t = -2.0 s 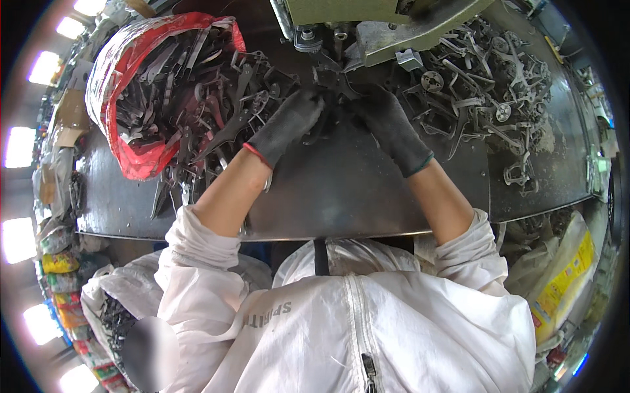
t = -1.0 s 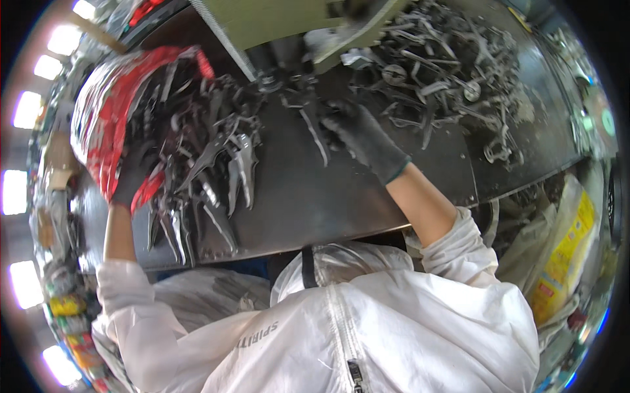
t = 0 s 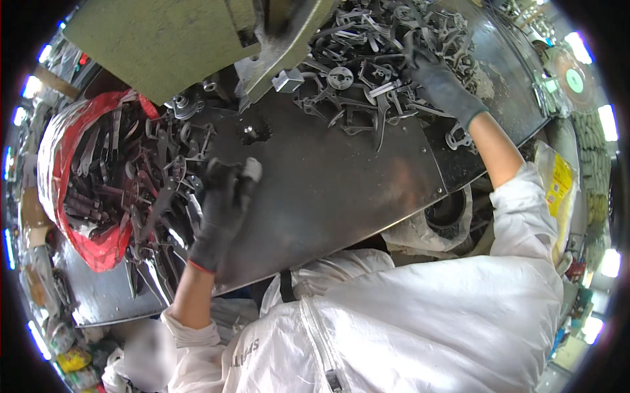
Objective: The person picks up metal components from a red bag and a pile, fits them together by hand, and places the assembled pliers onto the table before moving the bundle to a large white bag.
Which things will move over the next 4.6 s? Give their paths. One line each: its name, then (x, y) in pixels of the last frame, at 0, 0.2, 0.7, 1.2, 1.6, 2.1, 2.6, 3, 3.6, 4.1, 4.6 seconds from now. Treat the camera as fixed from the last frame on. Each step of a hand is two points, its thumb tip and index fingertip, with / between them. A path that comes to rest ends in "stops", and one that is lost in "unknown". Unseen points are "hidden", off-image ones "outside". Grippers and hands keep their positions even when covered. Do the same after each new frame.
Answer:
dark metal plier handle: (220, 209) (213, 219) stops
metal plier body with jaw: (229, 200) (222, 211) stops
dark metal plier handle: (248, 177) (233, 164) (229, 158) (219, 153) (230, 138) (224, 140) (226, 138) (232, 140) (219, 159) (248, 169) (222, 236)
metal plier body with jaw: hidden (414, 64) (430, 51) (296, 108) (254, 122) (235, 129) (240, 128) (245, 133) (242, 134) (261, 142) (231, 228)
dark metal plier handle: hidden hidden hidden hidden hidden hidden hidden hidden hidden (140, 172) (220, 150)
left hand: (250, 186)/(248, 174) (237, 164)/(235, 165) (229, 156)/(235, 162) (221, 146)/(232, 150) (228, 134)/(236, 130) (236, 125)/(240, 123) (236, 122)/(242, 116) (237, 138)/(243, 138) (119, 184)/(116, 181) (145, 192)/(134, 150) (231, 164)/(225, 153)
right hand: (424, 85)/(411, 72) (427, 71)/(426, 58) (432, 59)/(430, 57) (319, 115)/(318, 106) (263, 122)/(260, 114) (255, 127)/(253, 114) (261, 127)/(257, 114) (258, 140)/(254, 128) (263, 133)/(256, 121) (265, 148)/(262, 143) (378, 105)/(378, 86)

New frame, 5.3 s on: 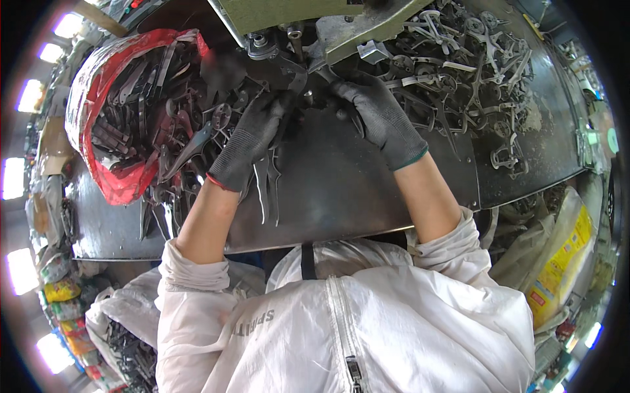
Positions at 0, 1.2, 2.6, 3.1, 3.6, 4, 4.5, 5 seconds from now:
dark metal plier handle: (292, 95) (294, 114) (270, 182) stops
metal plier body with jaw: (335, 83) (329, 95) (281, 176) stops
dark metal plier handle: hidden hidden (280, 101) (297, 93) (299, 95) (285, 116) (306, 125) hidden
metal plier body with jaw: hidden hidden (452, 61) (351, 79) (325, 91) (314, 91) (322, 105) hidden
left hand: (290, 94)/(294, 97) (137, 116)/(136, 104) (284, 102)/(283, 104) (290, 93)/(294, 96) (290, 105)/(290, 97) (146, 113)/(149, 107) (143, 122)/(141, 113) (337, 156)/(330, 117)
right hand: (334, 83)/(326, 82) (328, 101)/(322, 97) (446, 86)/(455, 67) (353, 83)/(346, 80) (323, 105)/(318, 88) (318, 100)/(313, 91) (323, 113)/(317, 102) (410, 55)/(405, 34)

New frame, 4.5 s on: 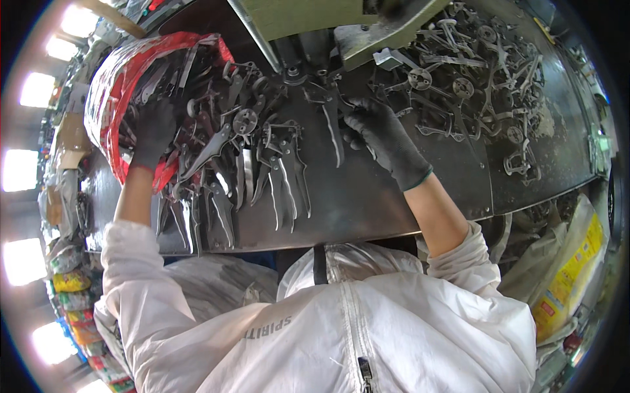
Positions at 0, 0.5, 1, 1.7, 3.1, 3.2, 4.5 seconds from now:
dark metal plier handle: (333, 128) hidden hidden (310, 155) (310, 155) (310, 155) hidden
metal plier body with jaw: (348, 110) hidden hidden (321, 150) (321, 150) (321, 150) hidden
dark metal plier handle: hidden (366, 138) (316, 115) (324, 99) (337, 126) (342, 126) (293, 170)
metal plier body with jaw: hidden hidden (478, 64) (372, 84) (354, 109) (359, 109) (322, 155)
left hand: (172, 115)/(170, 106) (362, 157)/(357, 121) (317, 132)/(305, 120) (324, 102)/(324, 104) (140, 123)/(134, 112) (147, 114)/(144, 104) (299, 129)/(306, 125)
right hand: (349, 117)/(344, 107) (432, 66)/(427, 45) (474, 69)/(481, 55) (372, 85)/(368, 84) (346, 106)/(344, 110) (350, 107)/(347, 110) (494, 99)/(494, 77)

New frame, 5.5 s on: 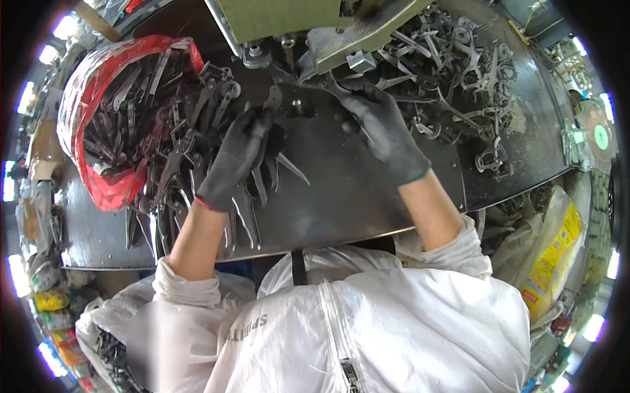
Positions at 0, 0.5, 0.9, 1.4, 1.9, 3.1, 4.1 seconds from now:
dark metal plier handle: (271, 106) (284, 108) (286, 103) (278, 127) (290, 134) hidden hidden
metal plier body with jaw: (340, 90) (318, 96) (305, 98) (307, 107) (307, 115) hidden hidden
dark metal plier handle: hidden hidden hidden hidden hidden (279, 109) (277, 122)
metal plier body with jaw: hidden hidden hidden hidden hidden (338, 87) (305, 100)
left hand: (267, 119)/(269, 120) (276, 105)/(271, 99) (289, 113)/(288, 110) (140, 119)/(137, 116) (129, 155)/(128, 152) (273, 119)/(275, 117) (134, 123)/(126, 124)
right hand: (345, 97)/(341, 90) (318, 101)/(313, 94) (310, 113)/(305, 100) (313, 112)/(309, 103) (311, 120)/(306, 113) (340, 90)/(336, 85) (306, 102)/(301, 103)

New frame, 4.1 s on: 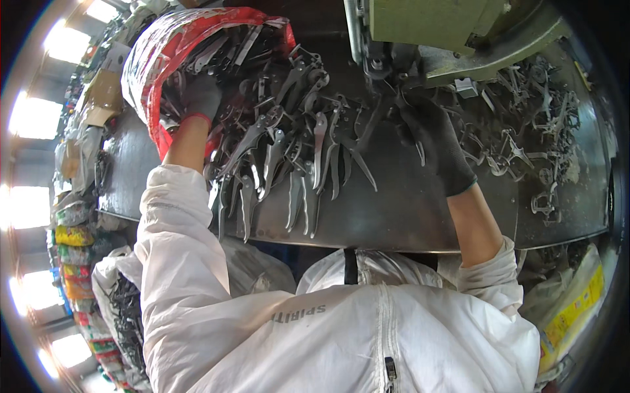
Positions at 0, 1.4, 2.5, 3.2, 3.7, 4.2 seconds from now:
dark metal plier handle: hidden (386, 149) (385, 126) (388, 139) (358, 160) (358, 160)
metal plier body with jaw: hidden (496, 106) (412, 112) (405, 121) (358, 156) (358, 156)
dark metal plier handle: hidden hidden hidden hidden (353, 110) (380, 111)
metal plier body with jaw: hidden hidden hidden hidden (463, 121) (432, 101)
left hand: (215, 85)/(205, 84) (392, 144)/(394, 149) (290, 38)/(282, 40) (249, 63)/(251, 60) (343, 118)/(352, 103) (377, 114)/(371, 105)
right hand: (406, 108)/(400, 107) (500, 130)/(506, 115) (413, 121)/(409, 112) (405, 132)/(401, 126) (467, 127)/(466, 105) (436, 104)/(427, 97)

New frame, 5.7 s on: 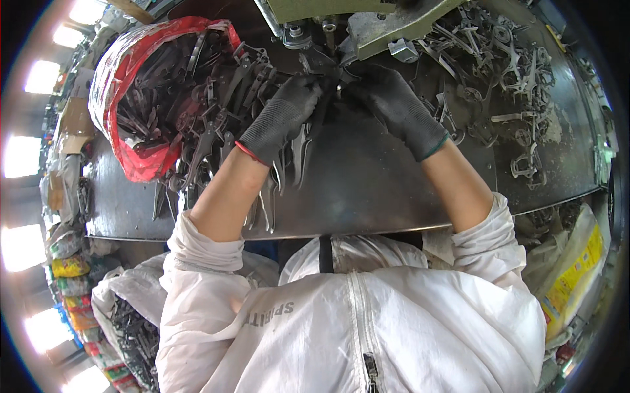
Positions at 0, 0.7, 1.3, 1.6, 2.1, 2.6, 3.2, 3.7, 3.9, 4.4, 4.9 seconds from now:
dark metal plier handle: (325, 93) (322, 113) (336, 110) (333, 114) (310, 64) (349, 115) (303, 163) hidden hidden hidden hidden
metal plier body with jaw: (354, 81) (344, 81) (350, 78) (366, 92) (358, 77) (367, 88) (323, 148) stops
dark metal plier handle: hidden hidden hidden (214, 72) (253, 88) (302, 121) (322, 106) (311, 105) (320, 95) (325, 96) (326, 110)
metal plier body with jaw: hidden hidden hidden hidden hidden hidden hidden (386, 69) (369, 72) (352, 80) (349, 89)
left hand: (324, 89)/(332, 90) (305, 90)/(307, 84) (205, 46)/(200, 35) (207, 66)/(212, 55) (249, 88)/(264, 90) (298, 131)/(303, 128) (323, 111)/(320, 103) (312, 103)/(308, 103) (321, 87)/(314, 90) (323, 86)/(327, 92) (306, 107)/(305, 105)
right hand: (349, 89)/(346, 81) (352, 94)/(346, 90) (356, 90)/(353, 82) (363, 105)/(359, 99) (352, 92)/(348, 85) (359, 105)/(354, 97) (433, 89)/(416, 71) (395, 83)/(393, 62) (374, 73)/(368, 67) (352, 85)/(347, 76) (351, 94)/(347, 84)

